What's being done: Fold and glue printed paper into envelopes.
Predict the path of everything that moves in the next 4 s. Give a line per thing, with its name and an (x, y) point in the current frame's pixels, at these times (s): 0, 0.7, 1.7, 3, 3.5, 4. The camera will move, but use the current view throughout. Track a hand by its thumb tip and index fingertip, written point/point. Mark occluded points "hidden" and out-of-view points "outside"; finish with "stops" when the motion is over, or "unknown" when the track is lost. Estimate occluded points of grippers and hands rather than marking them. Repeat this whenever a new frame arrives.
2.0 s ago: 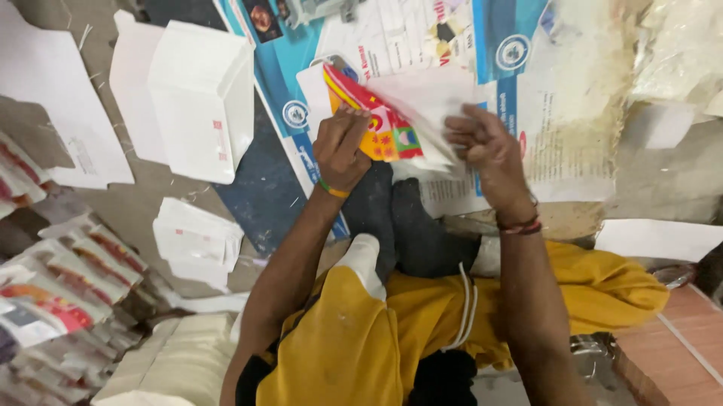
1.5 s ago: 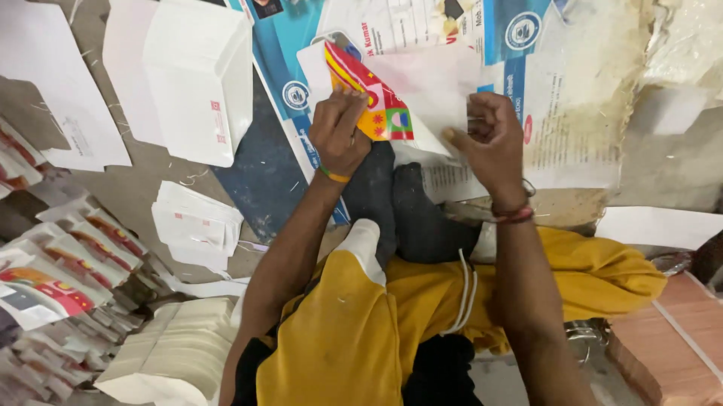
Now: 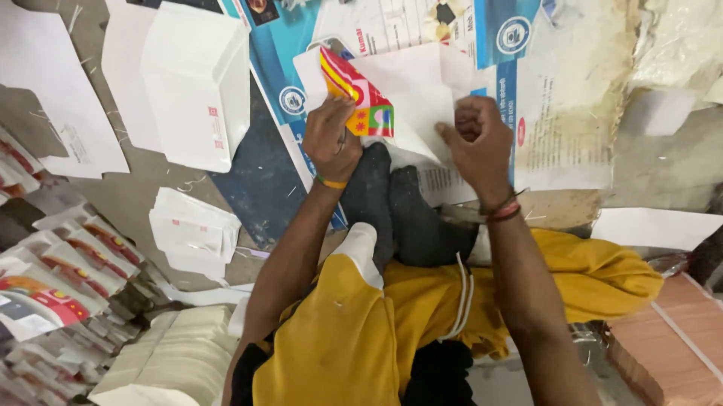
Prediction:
stack of printed envelope blanks: (401, 99) (399, 89) (390, 98) (389, 88) stops
left hand: (340, 127)/(348, 106) (348, 119)/(347, 106) (355, 110)/(344, 102) (357, 112)/(337, 103) stops
right hand: (442, 130)/(453, 102) (436, 124)/(449, 99) (438, 120)/(440, 104) (421, 115)/(435, 100) (427, 110)/(428, 91) (411, 101)/(423, 85)

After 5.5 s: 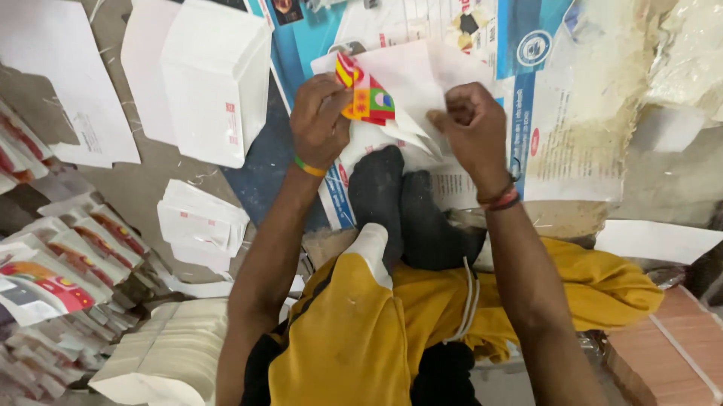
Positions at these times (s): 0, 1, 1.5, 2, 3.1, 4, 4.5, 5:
stack of printed envelope blanks: (404, 99) (399, 101) (395, 105) (391, 106) (392, 95) (395, 98) (394, 103) (397, 93)
left hand: (343, 112)/(349, 99) (348, 107)/(340, 98) (349, 105)/(339, 99) (347, 106)/(337, 99) (333, 99)/(334, 88) (351, 103)/(355, 72) (337, 102)/(338, 89) (337, 85)/(333, 81)
right hand: (431, 118)/(436, 110) (427, 132)/(436, 114) (427, 127)/(430, 110) (419, 126)/(424, 111) (417, 130)/(424, 102) (420, 103)/(409, 107) (412, 120)/(418, 97) (409, 122)/(420, 91)

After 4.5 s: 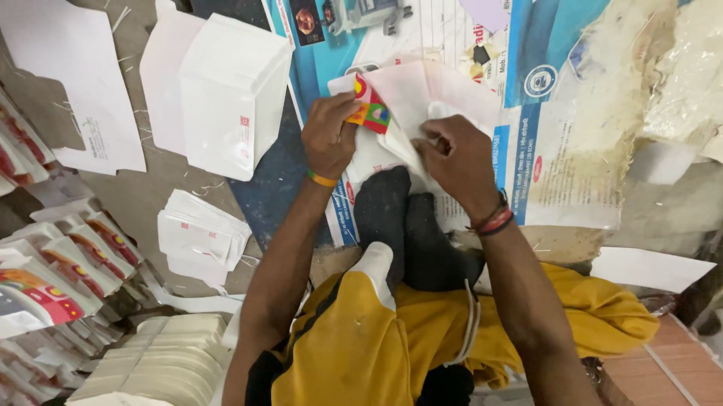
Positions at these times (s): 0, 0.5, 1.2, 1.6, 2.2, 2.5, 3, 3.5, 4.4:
stack of printed envelope blanks: (411, 117) (414, 107) (411, 112) (415, 110) (401, 134) (413, 111) (423, 137) (432, 99) (413, 137)
left hand: (354, 112)/(357, 100) (356, 96)/(352, 91) (358, 92)/(349, 92) (349, 97)/(345, 93) (347, 101)/(337, 104) (424, 161)/(430, 121) (426, 160)/(415, 92) (426, 138)/(408, 57) (415, 163)/(408, 99)
right hand: (428, 135)/(435, 112) (424, 136)/(437, 107) (432, 136)/(437, 117) (421, 146)/(439, 114) (407, 168)/(429, 129) (432, 173)/(435, 158) (472, 193)/(474, 189) (443, 80)/(446, 68) (423, 159)/(456, 144)

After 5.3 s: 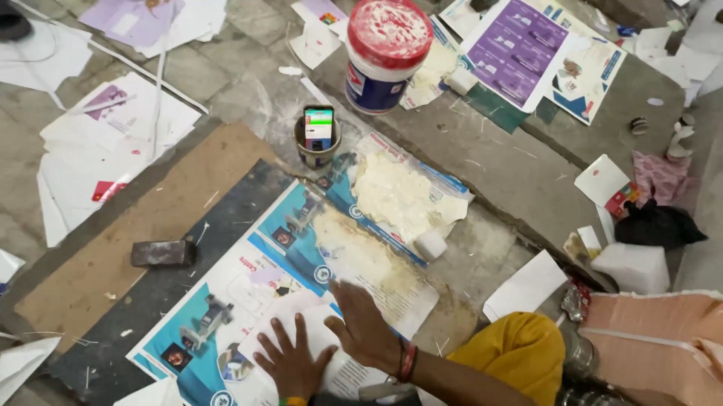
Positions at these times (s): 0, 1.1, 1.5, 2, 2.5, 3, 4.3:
stack of printed envelope blanks: (303, 338) (304, 343) (272, 332) (272, 332) hidden hidden hidden
stack of printed envelope blanks: (152, 395) (152, 395) outside outside (173, 376) (232, 341) (251, 327)
right hand: (329, 319)/(336, 287) (278, 389)/(272, 374) (208, 405)/(218, 373) outside/(159, 400) (241, 348)/(242, 328) (287, 345)/(298, 329) (320, 326)/(318, 310)

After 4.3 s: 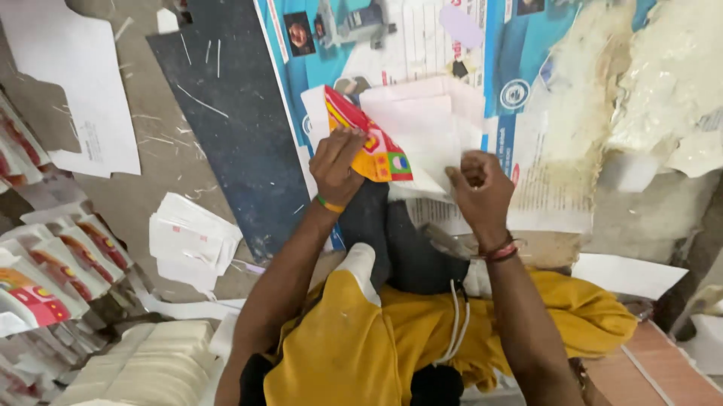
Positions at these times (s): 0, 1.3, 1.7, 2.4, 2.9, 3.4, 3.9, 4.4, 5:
stack of printed envelope blanks: (409, 138) (410, 143) (413, 126) (411, 143) (415, 135) (404, 142) (409, 132) (415, 135) (419, 127)
right hand: (446, 172)/(458, 153) (449, 171)/(457, 149) (444, 167)/(452, 149) (450, 170)/(460, 147) (435, 176)/(445, 154) (439, 180)/(441, 171) (437, 171)/(446, 151) (433, 177)/(439, 162) (440, 169)/(451, 145)

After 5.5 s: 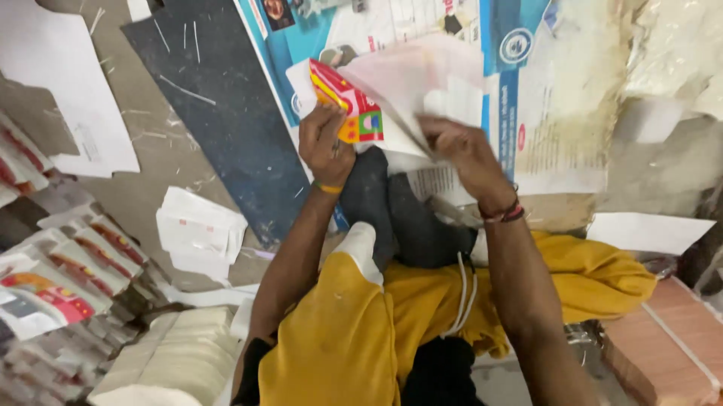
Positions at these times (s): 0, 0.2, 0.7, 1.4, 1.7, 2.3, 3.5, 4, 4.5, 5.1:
stack of printed envelope blanks: (398, 97) (395, 108) (400, 94) (392, 102) (391, 110) (394, 101) (393, 101) (389, 107) (388, 92) (383, 94)
left hand: (343, 134)/(344, 114) (353, 129)/(351, 114) (339, 126)/(348, 112) (329, 134)/(335, 115) (328, 135)/(331, 117) (331, 131)/(330, 119) (336, 122)/(327, 117) (338, 127)/(326, 125) (338, 119)/(324, 115) (337, 117)/(318, 112)
right hand: (423, 149)/(418, 130) (418, 149)/(414, 143) (425, 124)/(433, 111) (424, 139)/(430, 119) (426, 141)/(436, 119) (418, 137)/(425, 112) (415, 131)/(422, 112) (409, 136)/(415, 118) (407, 128)/(411, 112) (400, 132)/(410, 117)

